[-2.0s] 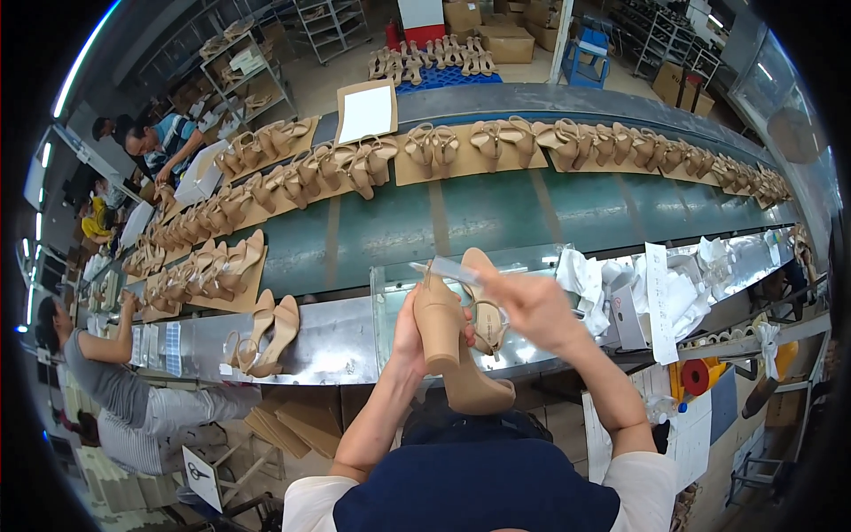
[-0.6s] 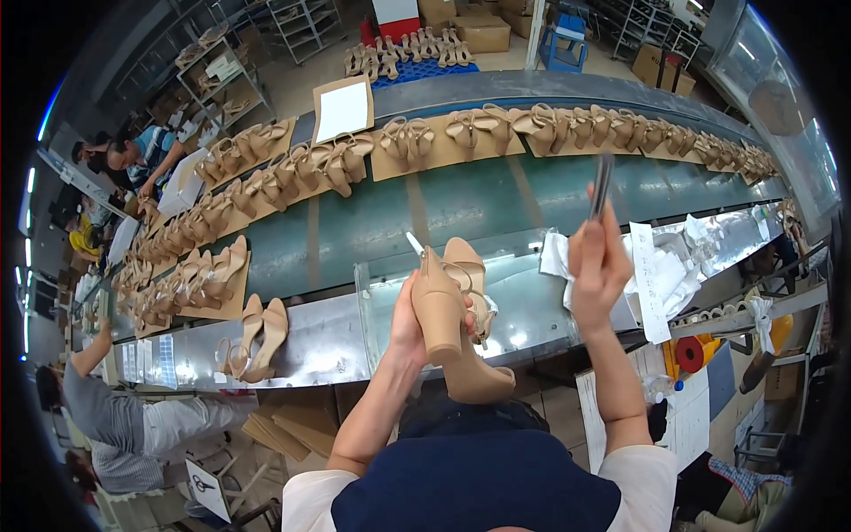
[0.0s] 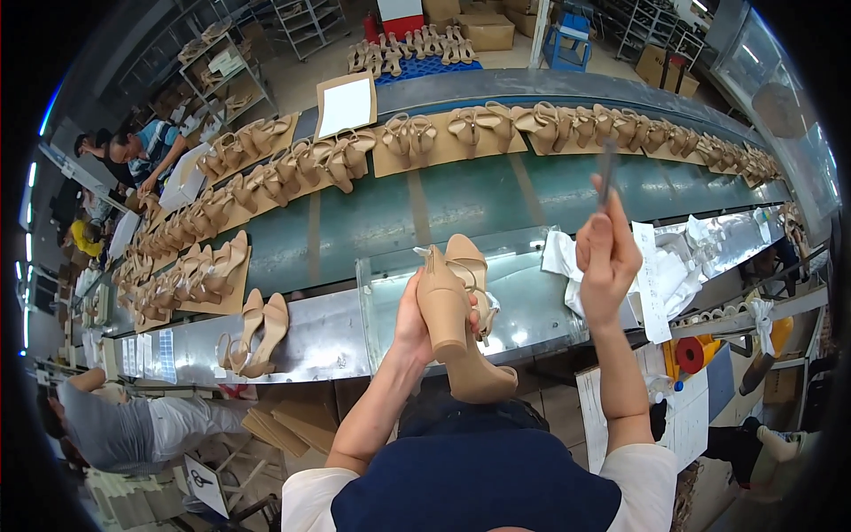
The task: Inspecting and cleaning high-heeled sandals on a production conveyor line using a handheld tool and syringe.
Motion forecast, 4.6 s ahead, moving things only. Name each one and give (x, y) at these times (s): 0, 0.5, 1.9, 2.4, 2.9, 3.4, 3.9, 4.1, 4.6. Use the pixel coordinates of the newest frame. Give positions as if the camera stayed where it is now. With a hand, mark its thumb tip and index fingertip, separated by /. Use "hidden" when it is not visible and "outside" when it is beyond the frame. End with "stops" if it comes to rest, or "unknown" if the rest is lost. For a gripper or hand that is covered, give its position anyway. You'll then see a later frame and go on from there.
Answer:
beige block-heel sandal: (455, 332) (455, 334) (391, 301) (386, 307) (400, 288) (399, 287) (406, 284) (409, 290) (415, 295)
clear plastic syringe: (605, 176) (459, 270) (587, 273) (590, 280) (590, 280) (590, 280) (590, 280) hidden hidden
slim metal hand tool: hidden hidden (646, 450) (646, 450) (646, 450) (636, 448) (675, 449) (645, 377) (443, 296)
left hand: (419, 269)/(465, 281) (420, 268)/(460, 281) (364, 286)/(389, 272) (346, 277)/(372, 270) (372, 249)/(395, 250) (376, 249)/(395, 248) (390, 254)/(407, 252) (400, 266)/(414, 254) (401, 257)/(425, 269)
right hand: (564, 248)/(557, 212) (500, 286)/(486, 266) (581, 294)/(585, 287) (568, 314)/(572, 301) (643, 443)/(648, 443) (616, 447)/(620, 456) (692, 442)/(697, 438) (669, 359)/(657, 341) (439, 301)/(442, 300)

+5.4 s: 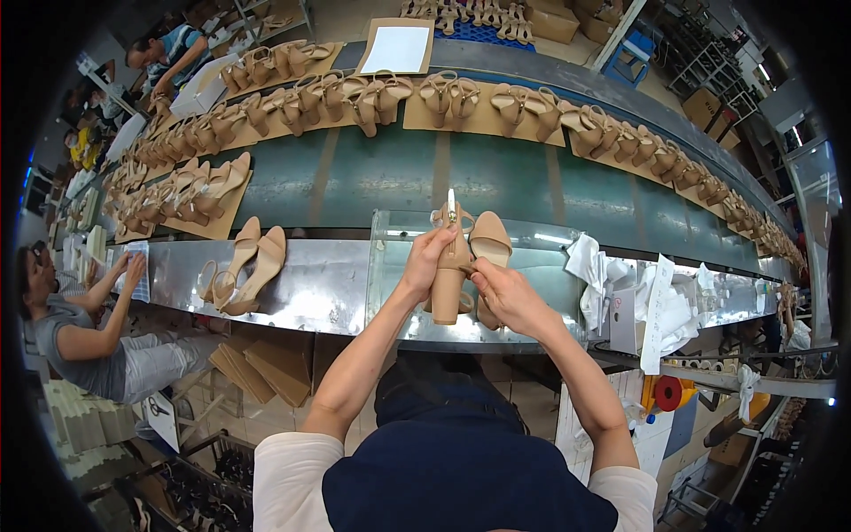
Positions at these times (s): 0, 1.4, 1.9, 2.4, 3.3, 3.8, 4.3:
slim metal hand tool: (479, 273) (506, 287) (504, 285) (502, 283) (503, 285) (498, 285) (496, 283)
right hand: (475, 275)/(479, 275) (469, 275)/(477, 275) (471, 267)/(479, 271) (469, 267)/(475, 272) (465, 273)/(463, 271) (470, 273)/(459, 271) (465, 267)/(466, 274)

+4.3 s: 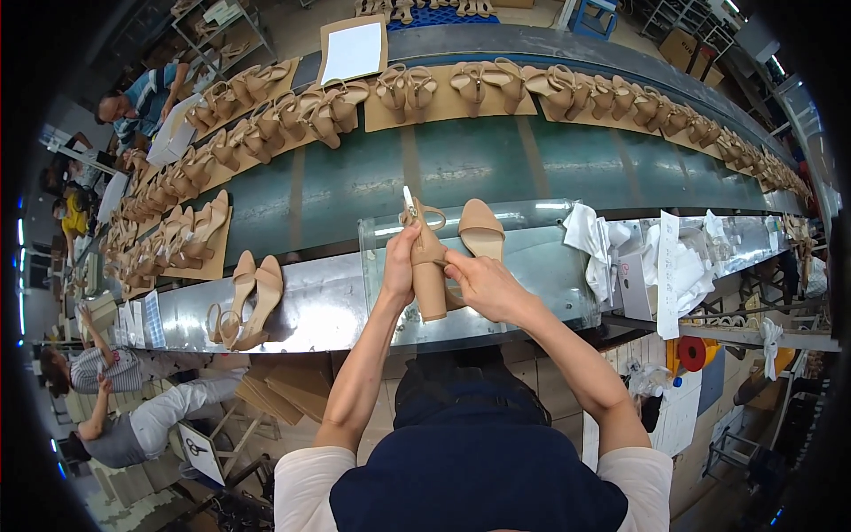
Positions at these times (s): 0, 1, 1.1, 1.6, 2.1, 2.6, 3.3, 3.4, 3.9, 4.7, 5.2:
beige block-heel sandal: (428, 262) (427, 259) (429, 261) (432, 261) (439, 262) (462, 263) (458, 266) (462, 266) (431, 260) (436, 257) (404, 256)
slim metal hand tool: (484, 277) (469, 271) (466, 273) (470, 271) (476, 269) (489, 255) (477, 258) (482, 256) (499, 262) (553, 255) (510, 269)
left hand: (411, 222)/(432, 238) (414, 221)/(433, 238) (415, 223)/(435, 237) (422, 223)/(438, 235) (429, 222)/(450, 239) (458, 211)/(470, 220) (452, 219)/(464, 229) (457, 218)/(469, 226) (418, 215)/(440, 223) (424, 216)/(442, 226) (420, 268)/(386, 227)
right hand: (447, 267)/(451, 273) (446, 261)/(454, 273) (451, 260)/(452, 274) (459, 261)/(454, 262) (465, 266)/(459, 278) (476, 250)/(488, 262) (465, 253)/(482, 267) (472, 253)/(482, 267) (460, 258)/(472, 259) (488, 253)/(499, 249) (506, 284)/(502, 260)

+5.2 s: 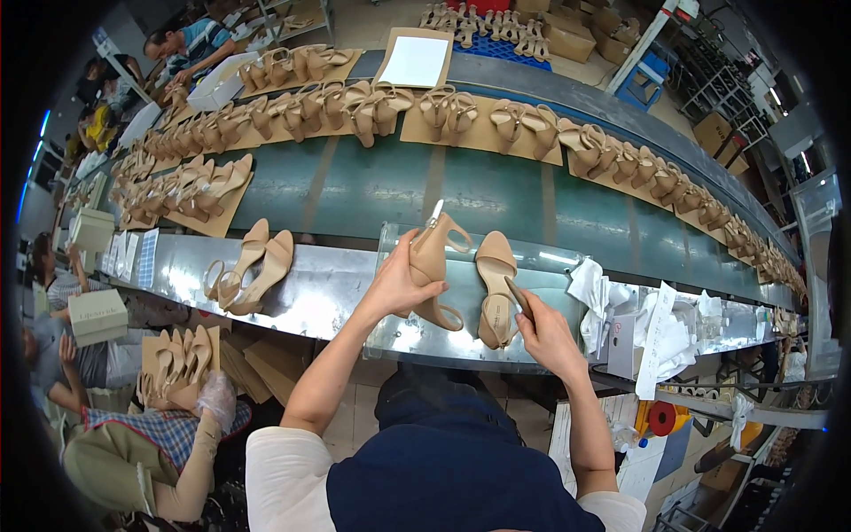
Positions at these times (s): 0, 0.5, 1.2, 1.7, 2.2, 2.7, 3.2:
beige block-heel sandal: (431, 269) (439, 304) (450, 319) (431, 288) (440, 261) (448, 254) (449, 255)
slim metal hand tool: (525, 305) (487, 330) (485, 338) (521, 311) (508, 296) (496, 276) (507, 277)
left hand: (444, 283)/(420, 237) (441, 330)/(438, 283) (462, 343)/(455, 304) (452, 302)/(445, 272) (457, 282)/(437, 243) (462, 276)/(442, 241) (465, 275)/(439, 241)
right hand: (520, 318)/(520, 295) (484, 330)/(481, 319) (469, 320)/(478, 327) (513, 308)/(514, 309) (466, 280)/(471, 276) (473, 265)/(481, 268) (480, 258)/(483, 260)

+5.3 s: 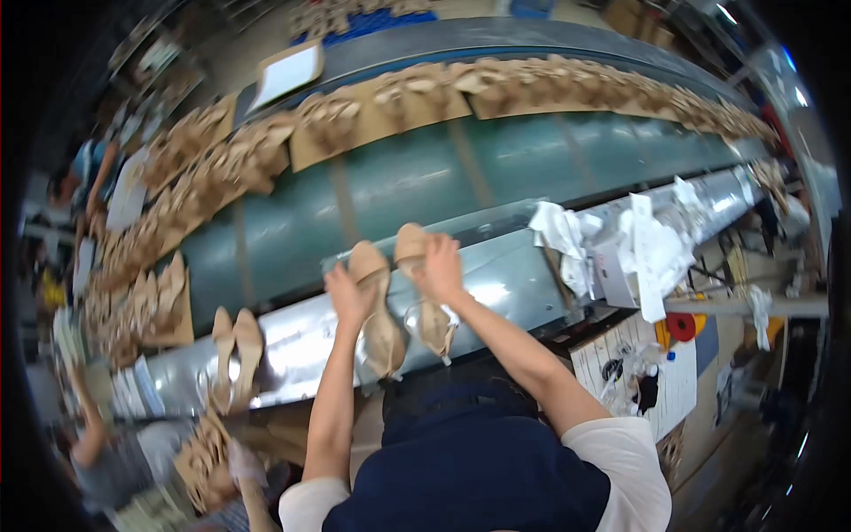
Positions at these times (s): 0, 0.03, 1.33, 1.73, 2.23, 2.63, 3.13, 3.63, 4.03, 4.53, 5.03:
clear plastic syringe: hidden hidden (582, 261) (577, 253) (504, 283) (491, 269) (491, 263) (493, 264) (507, 267) (495, 261) (519, 256)
small white bottle: hidden hidden hidden (547, 200) (386, 223) (454, 252) (456, 239) (458, 241) (470, 240) (462, 236) (434, 223)
left hand: (375, 284)/(348, 262) (370, 285)/(347, 263) (376, 299)/(369, 279) (413, 242)/(404, 210) (399, 228)/(406, 214) (473, 253)/(472, 241) (473, 244)/(474, 242) (474, 244)/(477, 243) (488, 239)/(492, 237) (479, 243)/(482, 241) (425, 214)/(435, 222)
right hand: (417, 271)/(432, 238) (418, 270)/(429, 240) (582, 273)/(589, 273) (578, 260)/(587, 252) (522, 306)/(507, 287) (495, 303)/(504, 266) (496, 302)/(511, 266) (494, 304)/(508, 269) (504, 301)/(518, 265) (500, 307)/(498, 270) (534, 280)/(508, 257)

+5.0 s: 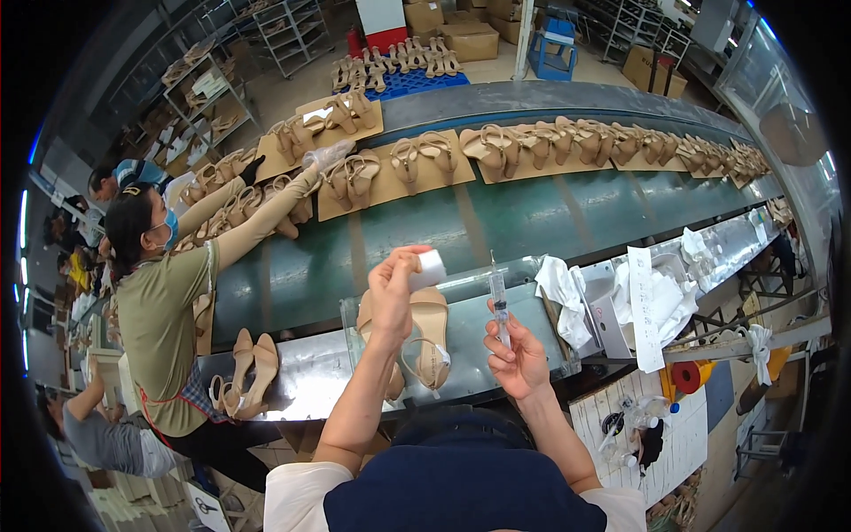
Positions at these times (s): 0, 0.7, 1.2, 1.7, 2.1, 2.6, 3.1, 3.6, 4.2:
small white bottle: (424, 270) (450, 245) (485, 260) hidden hidden hidden hidden hidden hidden
left hand: (417, 262)/(425, 269) (445, 246)/(437, 219) (444, 276)/(437, 257) (299, 295)/(312, 305) (374, 356)/(390, 359) (401, 344)/(391, 320) (391, 342)/(392, 317) (381, 344)/(374, 319) (393, 344)/(383, 317)
right hand: (512, 325)/(491, 305) (503, 333)/(504, 303) (512, 327)/(514, 303) (604, 315)/(622, 302) (479, 335)/(484, 340) (420, 333)/(419, 308) (408, 334)/(409, 306) (406, 330)/(417, 311) (412, 321)/(420, 309)

